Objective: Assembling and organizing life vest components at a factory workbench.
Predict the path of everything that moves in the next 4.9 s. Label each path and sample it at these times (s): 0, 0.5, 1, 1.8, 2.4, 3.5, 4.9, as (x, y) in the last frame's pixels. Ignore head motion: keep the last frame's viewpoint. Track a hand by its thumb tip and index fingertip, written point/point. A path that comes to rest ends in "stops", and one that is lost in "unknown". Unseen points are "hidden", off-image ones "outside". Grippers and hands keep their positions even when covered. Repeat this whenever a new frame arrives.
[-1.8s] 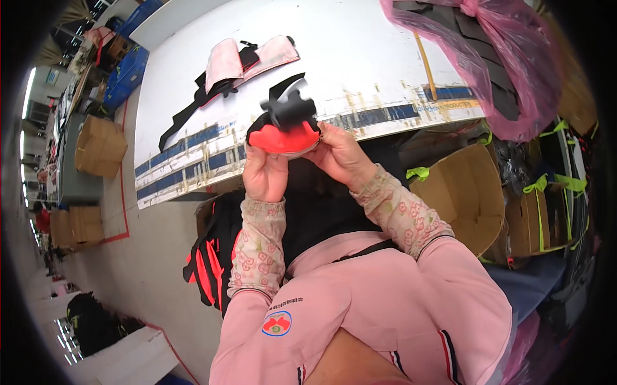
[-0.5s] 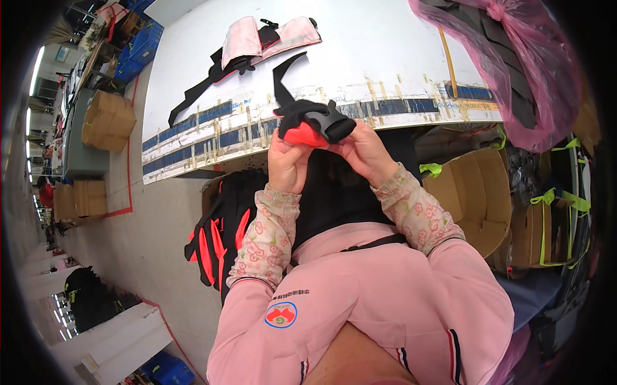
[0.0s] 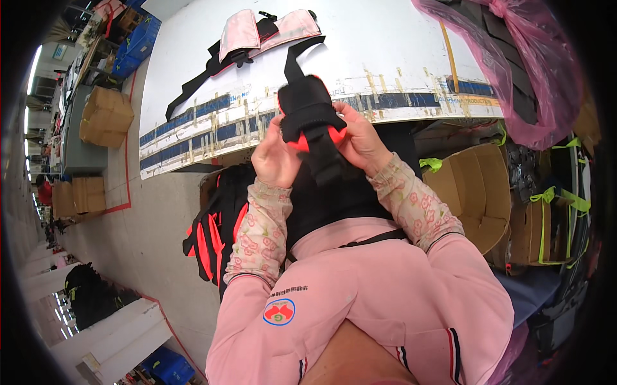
orange and black padded belt piece with strap: (308, 116) (303, 120) (298, 115) (287, 122) (224, 144) (383, 23) (383, 23)
orange and black padded belt piece with strap: (239, 35) (239, 35) (239, 35) (239, 35) (239, 35) (239, 35) (318, 91)
left hand: (278, 131)/(285, 119) (287, 117)/(288, 120) (310, 131)/(298, 129) (271, 98)/(264, 109) (180, 99)/(179, 113) (236, 68)/(235, 53) (323, 141)/(315, 111)
right hand: (333, 117)/(329, 107) (322, 140)/(330, 153) (315, 153)/(323, 141) (300, 152)/(307, 170) (334, 208)/(352, 222) (401, 66)/(413, 42) (339, 136)/(336, 114)

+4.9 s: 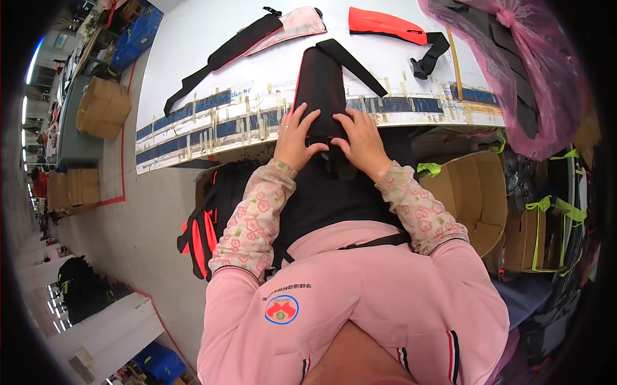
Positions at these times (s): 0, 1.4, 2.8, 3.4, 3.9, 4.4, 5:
orange and black padded belt piece with strap: (321, 91) (313, 125) (313, 122) (321, 109) (309, 118) (253, 120) (210, 125)
left hand: (324, 142)/(318, 112) (291, 125)/(325, 120) (271, 123)/(285, 121) (326, 133)/(319, 135) (300, 111)/(301, 118) (228, 91)/(226, 100) (162, 93)/(160, 106)
right hand: (341, 138)/(339, 116) (339, 101)/(336, 104) (341, 109)/(333, 121) (326, 118)/(331, 114) (315, 146)/(325, 130) (307, 160)/(316, 166) (347, 187)/(353, 184)

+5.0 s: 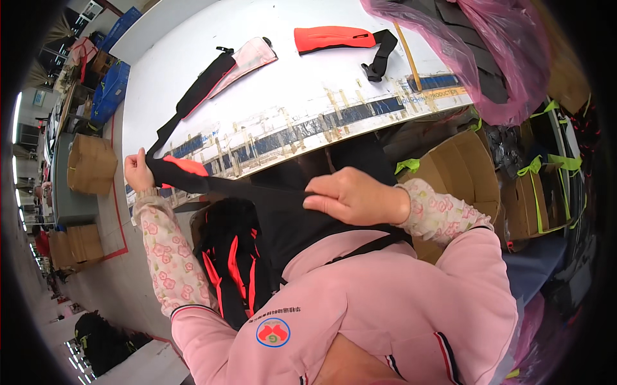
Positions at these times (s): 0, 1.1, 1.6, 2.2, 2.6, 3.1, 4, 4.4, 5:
orange and black padded belt piece with strap: (183, 175) (343, 72) (342, 72) (348, 81) stops
orange and black padded belt piece with strap: (206, 83) (206, 83) (205, 88) (188, 108) (241, 102) (271, 129) (274, 122) (273, 122) (282, 139)
left hand: (141, 149)/(142, 161) (215, 109)/(208, 99) (195, 123)/(192, 117) (151, 128)/(151, 119) (197, 112)/(195, 100) (303, 167)/(291, 149) (297, 165)/(291, 155) (290, 153)/(284, 148) (271, 152)/(271, 147)
right hand: (311, 207)/(318, 202) (328, 113)/(329, 90) (344, 109)/(335, 90) (284, 132)/(278, 92) (306, 128)/(291, 108) (315, 147)/(311, 137) (311, 156)/(307, 143) (304, 145)/(306, 138) (295, 130)/(293, 134)

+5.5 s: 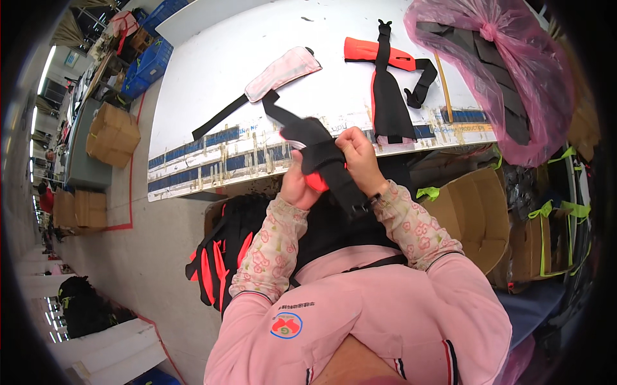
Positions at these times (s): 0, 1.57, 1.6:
orange and black padded belt piece with strap: (316, 152) (300, 149) (297, 145)
left hand: (287, 150)/(321, 145) (296, 155)/(307, 166) (287, 149)/(301, 159)

